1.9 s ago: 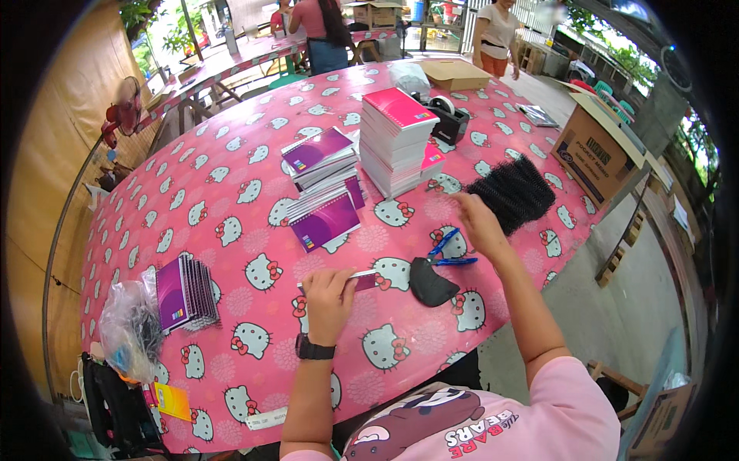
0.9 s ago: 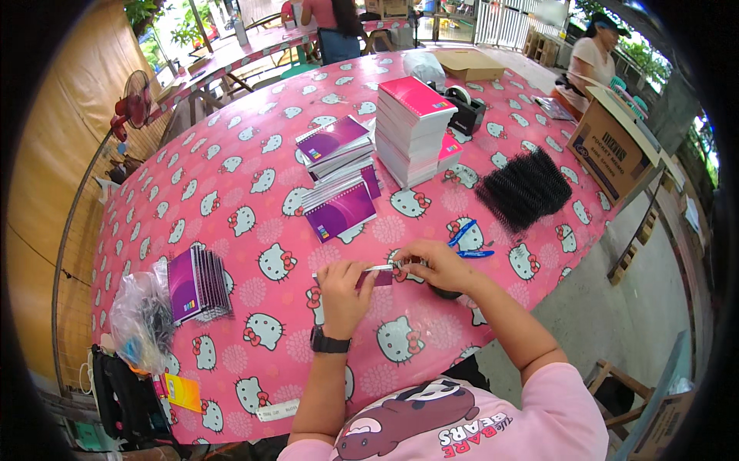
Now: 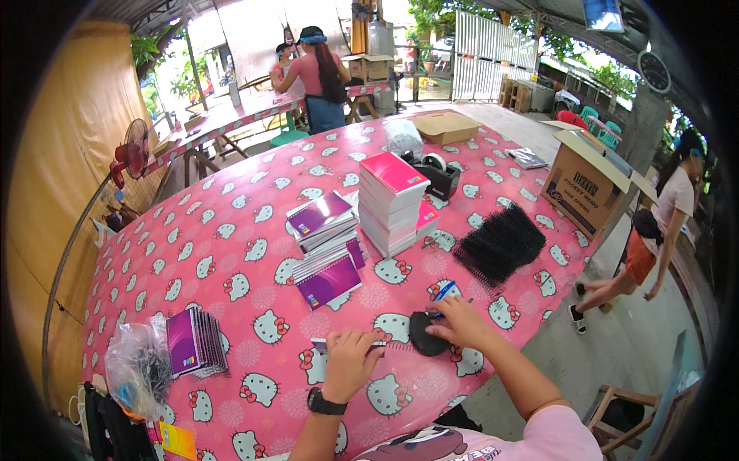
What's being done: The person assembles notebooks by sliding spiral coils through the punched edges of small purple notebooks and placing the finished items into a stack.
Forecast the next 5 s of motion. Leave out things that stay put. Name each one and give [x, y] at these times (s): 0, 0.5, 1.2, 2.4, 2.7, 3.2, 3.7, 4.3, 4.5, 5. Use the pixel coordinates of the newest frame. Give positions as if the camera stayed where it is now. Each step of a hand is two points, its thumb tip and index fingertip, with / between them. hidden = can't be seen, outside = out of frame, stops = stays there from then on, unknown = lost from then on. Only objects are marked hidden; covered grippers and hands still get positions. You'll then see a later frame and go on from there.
small purple notebook: [346, 345] [348, 351] [355, 354] [348, 350] [350, 353] [349, 352] [360, 345] [308, 300] [317, 297] [319, 303]
black rubber pad: [426, 334] [421, 325] [390, 320] [379, 338] [371, 342] [363, 332] [388, 322] [387, 317] stops
black spiral coil: [406, 347] [414, 348] [408, 361] [394, 354] [378, 357] [356, 348] [368, 334] [328, 289] [339, 288] [345, 305]
left hand: [382, 351]/[381, 338] [381, 352]/[375, 343] [379, 357]/[369, 344] [357, 346]/[329, 324] [349, 354]/[332, 339] [348, 353]/[333, 339] [351, 341]/[341, 330] [316, 293]/[312, 281] [325, 291]/[321, 281] [335, 287]/[331, 279]
right hand: [430, 332]/[431, 306] [436, 324]/[431, 312] [391, 341]/[389, 315] [398, 344]/[380, 337] [380, 340]/[371, 336] [365, 338]/[363, 326] [373, 337]/[369, 301] [330, 296]/[328, 282] [335, 298]/[337, 279] [339, 290]/[345, 278]

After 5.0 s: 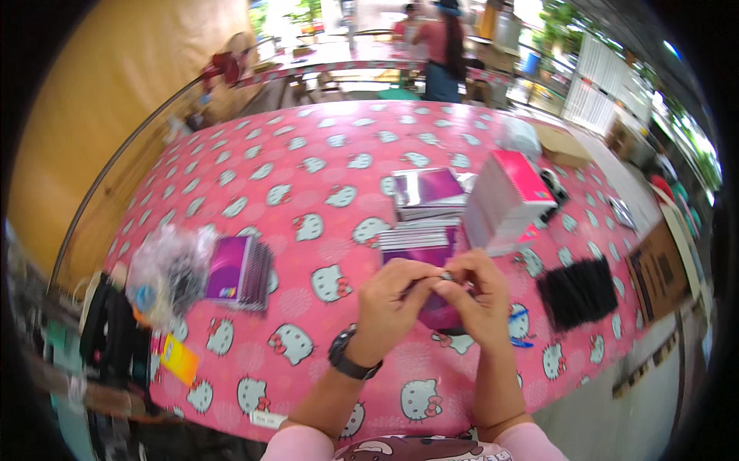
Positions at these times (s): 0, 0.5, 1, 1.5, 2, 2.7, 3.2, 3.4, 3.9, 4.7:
small purple notebook: [439, 309] [410, 339] [382, 344] [227, 270] [236, 257] [226, 266] stops
small purple notebook: [416, 256] [416, 256] [416, 256] [416, 256] [416, 256] [415, 263] [413, 280] [410, 294] [408, 302] [410, 303]
black spiral coil: [438, 303] [438, 324] [315, 288] [246, 262] hidden hidden hidden hidden hidden hidden
left hand: [433, 279]/[433, 269] [415, 300]/[412, 291] [386, 311]/[376, 302] [235, 218]/[229, 221] [257, 286]/[216, 235] [405, 259]/[406, 240] [398, 285]/[397, 276] [396, 300]/[395, 292] [390, 309]/[392, 299] [392, 309]/[391, 301]
right hand: [437, 284]/[447, 273] [424, 294]/[427, 293] [391, 309]/[391, 304] [422, 296]/[431, 252] [456, 284]/[464, 250] [558, 278]/[566, 262] [519, 293]/[519, 277] [509, 413]/[496, 401] outside outside

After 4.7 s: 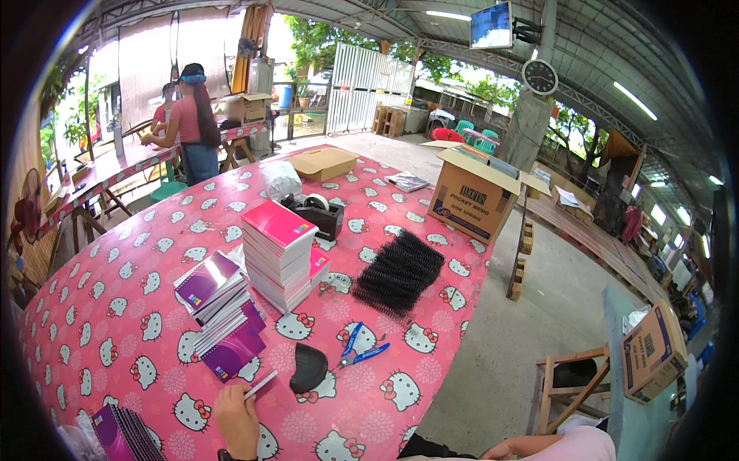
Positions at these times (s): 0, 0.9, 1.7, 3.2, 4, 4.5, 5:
small purple notebook: [261, 386] [274, 408] [266, 413] [284, 415] [280, 419] [292, 421] [293, 422]
black rubber pad: [308, 368] [308, 368] [308, 368] [308, 368] [307, 370] [322, 374] [321, 394]
black spiral coil: hidden hidden hidden [341, 392] [345, 404] [361, 417] [351, 415]
left hand: [252, 400]/[246, 394] [258, 416]/[250, 408] [279, 413]/[279, 395] [306, 412]/[302, 405] [323, 416]/[314, 406] [319, 419]/[299, 409] [315, 422]/[293, 403]
right hand: [466, 452]/outside [391, 400]/[390, 391] [280, 387]/[280, 387] [335, 394]/[326, 392] [315, 390]/[300, 355] [330, 383]/[313, 374] [328, 401]/[314, 396]

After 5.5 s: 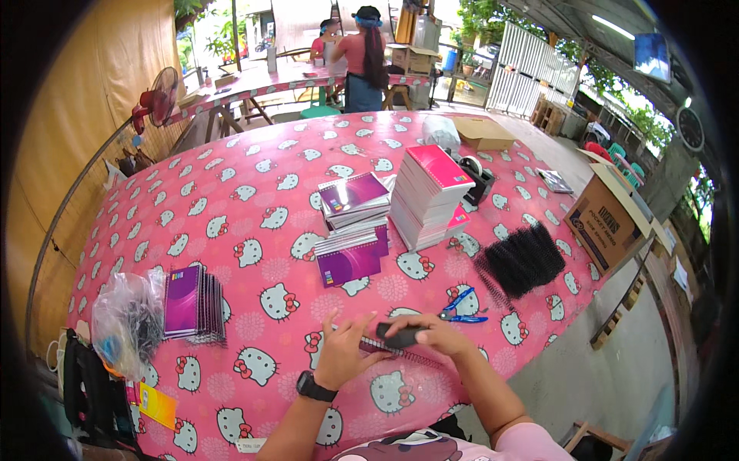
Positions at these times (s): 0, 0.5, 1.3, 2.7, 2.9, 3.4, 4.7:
small purple notebook: [369, 343] [372, 341] [378, 341] [352, 346] [377, 365] [359, 360] [186, 296]
black rubber pad: [400, 335] [391, 318] [364, 325] [388, 311] stops
black spiral coil: [413, 357] [395, 347] [386, 339] hidden [402, 366] hidden [169, 294]
left hand: [388, 355]/[374, 313] [363, 342]/[345, 326] [368, 341]/[349, 324] [361, 347]/[350, 338] [363, 353]/[358, 347] [358, 349]/[347, 345] [158, 314]/[165, 301]
right hand: [410, 340]/[395, 335] [394, 323]/[385, 317] [374, 331]/[363, 320] [357, 351]/[360, 340] [365, 357]/[371, 346] [358, 345]/[354, 340] [197, 251]/[196, 255]

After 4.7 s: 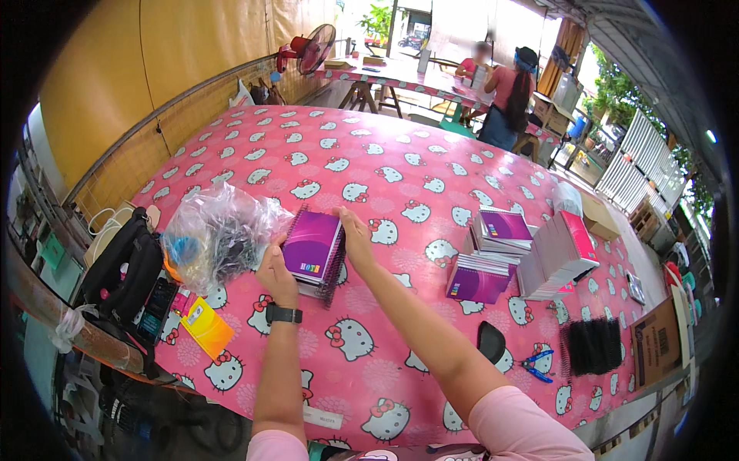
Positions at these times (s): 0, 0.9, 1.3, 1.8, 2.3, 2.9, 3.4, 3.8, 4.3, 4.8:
left hand: [273, 246]/[283, 236] [264, 251]/[280, 242] [268, 255]/[290, 242] [257, 244]/[243, 233] [241, 275]/[244, 269] [272, 215]/[275, 208] [250, 252]/[241, 232] [199, 228]/[187, 215] [288, 296]/[287, 290] [165, 319]/[147, 287]
right hand: [344, 208]/[334, 210] [347, 210]/[336, 221] [355, 209]/[350, 205] outside [441, 395]/[430, 403] [438, 367]/[433, 366] [430, 369]/[424, 369] [422, 367]/[417, 365] [483, 343]/[481, 341] [488, 339]/[488, 336]

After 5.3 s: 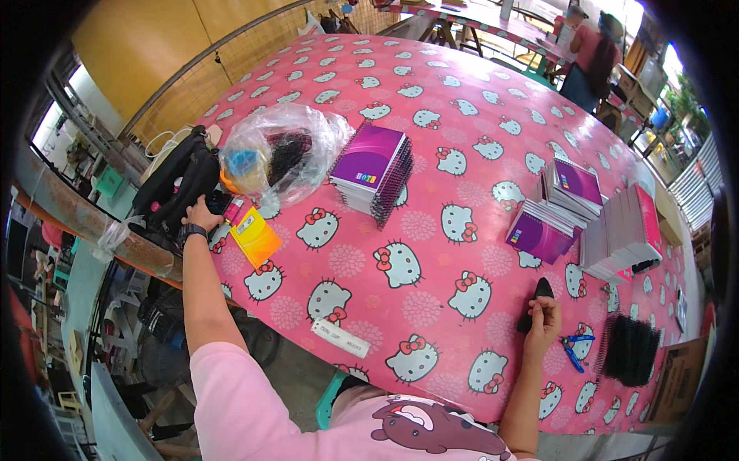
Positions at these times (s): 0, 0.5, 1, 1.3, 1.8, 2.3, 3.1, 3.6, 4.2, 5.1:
small purple notebook: [536, 237] [536, 237] [536, 237] [536, 237] [536, 237] [539, 240] hidden hidden hidden [537, 361]
black rubber pad: [537, 302] [537, 302] [537, 302] [537, 302] [534, 307] [525, 312] hidden hidden hidden [560, 346]
left hand: [221, 223]/[202, 194] [217, 220]/[198, 194] [218, 217]/[201, 193] [219, 218]/[201, 192] [222, 141]/[208, 123] [539, 230]/[545, 217] [560, 277]/[558, 254] [528, 361]/[542, 355] [527, 350]/[537, 333] [533, 356]/[543, 351]
right hand: [537, 304]/[538, 300] [529, 304]/[530, 300] [527, 306]/[528, 301] [528, 306]/[528, 301] [542, 311]/[551, 299] [537, 317]/[548, 303] [560, 388]/[573, 386] [549, 363]/[552, 357] [550, 350]/[556, 346] [527, 354]/[536, 356]

